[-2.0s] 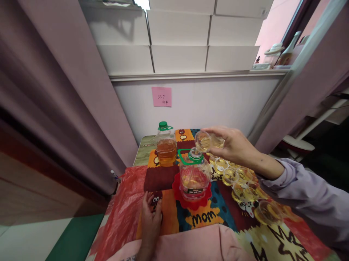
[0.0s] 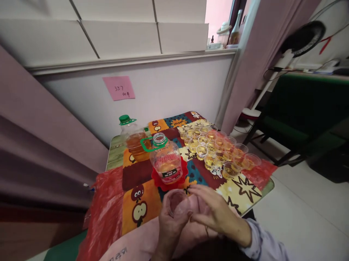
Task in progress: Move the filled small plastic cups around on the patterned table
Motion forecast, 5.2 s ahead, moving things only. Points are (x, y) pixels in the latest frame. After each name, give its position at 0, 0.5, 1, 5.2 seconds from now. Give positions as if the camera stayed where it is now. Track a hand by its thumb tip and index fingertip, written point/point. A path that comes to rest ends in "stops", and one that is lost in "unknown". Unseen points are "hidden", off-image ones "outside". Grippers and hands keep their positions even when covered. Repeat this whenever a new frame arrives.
small clear plastic cup: (179, 205) (174, 206) stops
small clear plastic cup: (250, 162) (252, 164) (257, 159) (163, 127)
right hand: (192, 217)/(187, 193) (247, 167)/(256, 158) (252, 160)/(260, 153) (165, 139)/(161, 124)

